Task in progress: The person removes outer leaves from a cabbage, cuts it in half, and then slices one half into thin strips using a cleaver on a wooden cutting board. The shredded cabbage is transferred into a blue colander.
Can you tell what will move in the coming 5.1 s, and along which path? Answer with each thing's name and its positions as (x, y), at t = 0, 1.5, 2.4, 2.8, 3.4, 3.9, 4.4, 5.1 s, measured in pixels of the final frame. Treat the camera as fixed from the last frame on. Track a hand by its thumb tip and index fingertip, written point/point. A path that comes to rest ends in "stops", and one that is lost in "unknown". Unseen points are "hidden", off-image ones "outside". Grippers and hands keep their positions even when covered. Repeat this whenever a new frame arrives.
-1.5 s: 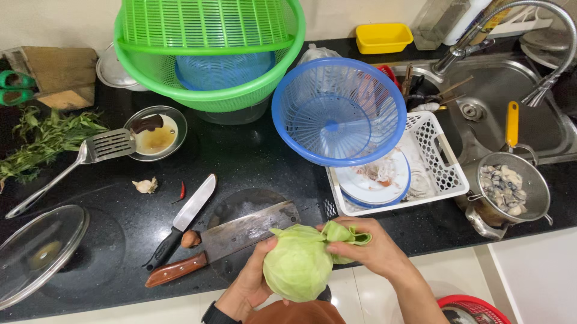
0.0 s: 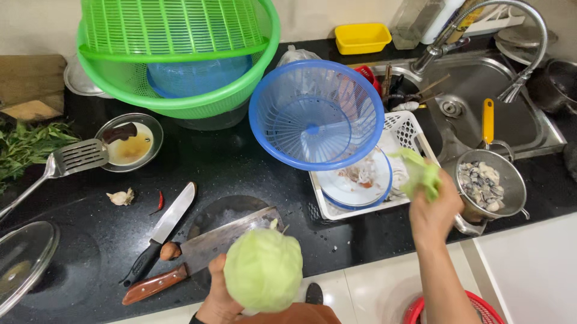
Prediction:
pale green cabbage: (263, 270) (223, 271) (41, 312) (56, 299) (52, 317) (271, 271) (304, 249) (300, 246)
loose outer cabbage leaves: (419, 175) (359, 190) stops
black-handled knife: (160, 234) (160, 234) (169, 231) (165, 222) (108, 211) (299, 220) (340, 240) (319, 261)
left hand: (220, 251)/(270, 238) (223, 307)/(205, 240) outside/(11, 301) outside/(22, 286) outside/(22, 300) (283, 300)/(260, 245) (316, 275)/(285, 222) (314, 273)/(277, 225)
right hand: (424, 184)/(428, 165) (315, 197)/(318, 200) (141, 264)/(140, 262) (148, 251)/(138, 246) (121, 226)/(105, 203) (345, 250)/(335, 234) (354, 277)/(356, 268) (348, 295)/(351, 278)

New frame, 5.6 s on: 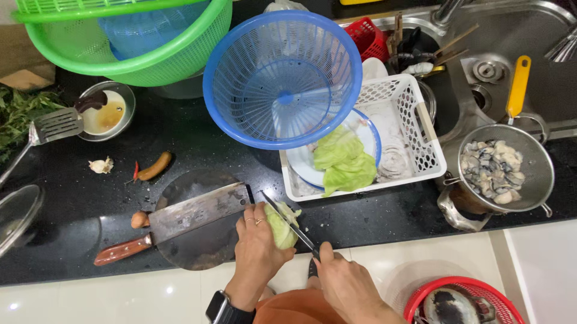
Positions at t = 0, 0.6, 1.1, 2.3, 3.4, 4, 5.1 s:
pale green cabbage: (280, 225) (279, 221) (270, 244) (278, 234) (65, 311) (196, 289) (37, 284)
black-handled knife: (298, 230) (306, 236) (304, 220) (347, 146) (88, 191) stops
wooden-handled cleaver: (181, 217) (181, 217) (181, 217) (181, 217) (181, 217) (181, 217) (205, 217)
cabbage stem end: (295, 214) (295, 214) (295, 214) (336, 149) (358, 143) stops
left hand: (291, 254)/(260, 200) (288, 251)/(261, 196) (286, 270)/(253, 222) (295, 260)/(256, 213) outside/(38, 297) outside/(165, 267) outside/(57, 265)
right hand: (317, 267)/(330, 256) (324, 268)/(334, 256) (323, 239)/(328, 227) (341, 170)/(350, 158) (77, 227)/(96, 215) (217, 297)/(227, 259) (147, 244)/(149, 247)

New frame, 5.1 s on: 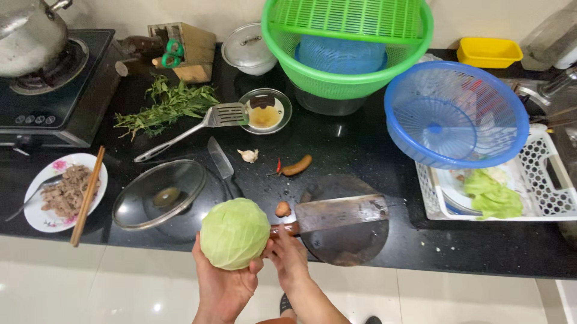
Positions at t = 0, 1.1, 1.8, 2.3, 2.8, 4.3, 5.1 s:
pale green cabbage: (234, 234) (330, 206) (336, 203) (344, 198) (345, 198) (335, 197) (339, 183)
wooden-handled cleaver: (325, 215) (358, 207) (344, 214) (343, 217) (344, 216) (337, 215) (343, 218)
left hand: (199, 231)/(252, 221) (332, 230)/(314, 188) (338, 222)/(317, 187) (340, 224)/(326, 183) (338, 222)/(331, 190) (325, 219)/(317, 191) (375, 145)/(370, 111)
right hand: (283, 227)/(275, 232) (375, 268)/(382, 247) (374, 261)/(374, 248) (368, 264)/(375, 246) (373, 267)/(378, 245) (355, 250)/(369, 245) (361, 258)/(372, 251)

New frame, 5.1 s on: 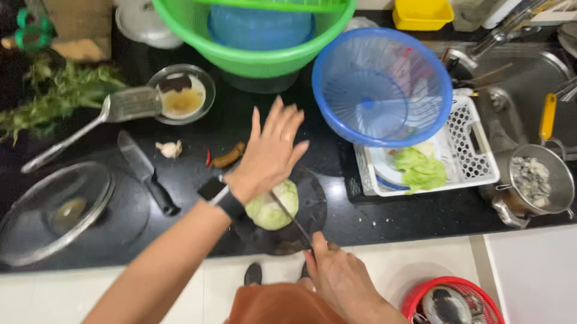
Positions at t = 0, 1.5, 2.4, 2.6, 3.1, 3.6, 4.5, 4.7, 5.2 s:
pale green cabbage: (272, 205) (272, 205) (272, 205) (272, 205) (271, 188) (266, 189) (252, 195) (252, 197) (259, 205)
wooden-handled cleaver: (291, 216) (285, 214) (275, 214) (277, 212) (282, 206) (278, 210) (271, 201) (275, 203) (278, 208)
left hand: (316, 138)/(308, 98) (310, 142)/(311, 103) (285, 133)/(288, 109) (283, 130)/(281, 110) (276, 213)/(249, 172) (275, 220)/(248, 179) (260, 213)/(235, 175) (260, 213)/(236, 176) (268, 221)/(244, 181)
right hand: (310, 258)/(323, 248) (307, 258)/(320, 253) (300, 256)/(310, 242) (296, 254)/(307, 242) (297, 255)/(310, 246) (294, 254)/(306, 244) (286, 241)/(296, 231) (297, 252)/(306, 238) (300, 259)/(309, 247)

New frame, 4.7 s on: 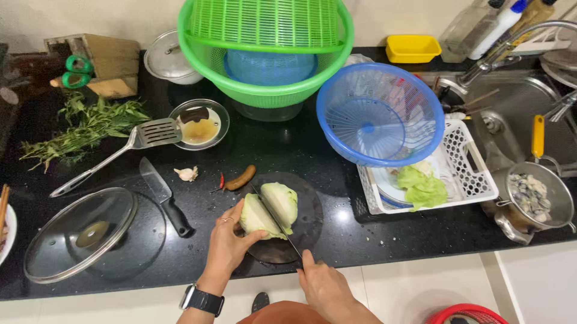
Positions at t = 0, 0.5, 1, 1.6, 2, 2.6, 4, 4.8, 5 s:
pale green cabbage: (259, 217) (265, 223) (262, 222) (236, 219) (254, 144) stops
wooden-handled cleaver: (279, 225) (282, 230) (310, 257) (328, 256) (335, 249) (328, 236) (281, 233) (280, 233) (276, 234)
thin cabbage leaf strips: hidden hidden (285, 219) (285, 219) (285, 219) (287, 216) (277, 225) (273, 227) (274, 229)
left hand: (266, 233)/(243, 199) (273, 241)/(251, 204) (271, 240)/(246, 205) (224, 225)/(226, 204) (249, 144)/(241, 131) (295, 233)/(272, 193) (271, 234)/(273, 231) (268, 238)/(270, 237) (268, 237)/(267, 236)
right hand: (301, 272)/(310, 259) (304, 280)/(313, 268) (351, 317)/(356, 298) (360, 303)/(363, 290) (359, 301)/(363, 285) (352, 290)/(351, 267) (306, 265)/(299, 248) (303, 258)/(297, 244) (300, 261)/(294, 247)

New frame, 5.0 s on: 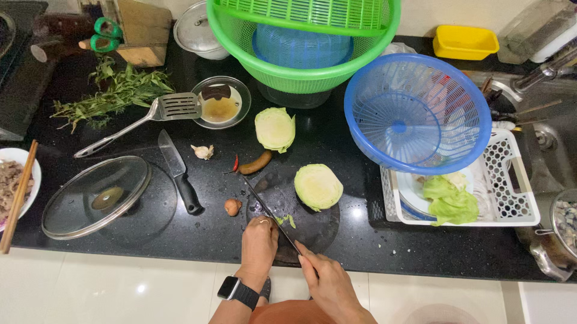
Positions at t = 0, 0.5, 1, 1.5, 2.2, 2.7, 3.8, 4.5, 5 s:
pale green cabbage half: (318, 186) (318, 186) (318, 186) (318, 186) (318, 186) (318, 186) (290, 215) (293, 222) (294, 221)
wooden-handled cleaver: (280, 226) (287, 230) (310, 226) (316, 219) (305, 244) (322, 224) (325, 200) (310, 208) (316, 213)
thin cabbage leaf strips: (280, 221) (283, 223) (290, 233) (285, 223) (410, 129) (403, 129) stops
left hand: (273, 228)/(272, 227) (259, 216)/(258, 211) (277, 234)/(278, 230) (281, 224)/(280, 220) (412, 117)/(419, 111) (401, 97)/(388, 98) (296, 219)/(274, 192) (308, 244)/(295, 219) (310, 241)/(280, 202)
right hand: (302, 258)/(298, 243) (308, 256)/(303, 243) (333, 256)/(321, 240) (343, 255)/(330, 239) (325, 261)/(316, 244) (357, 249)/(344, 233) (355, 240)/(344, 219) (339, 239)/(325, 228) (343, 241)/(329, 230)

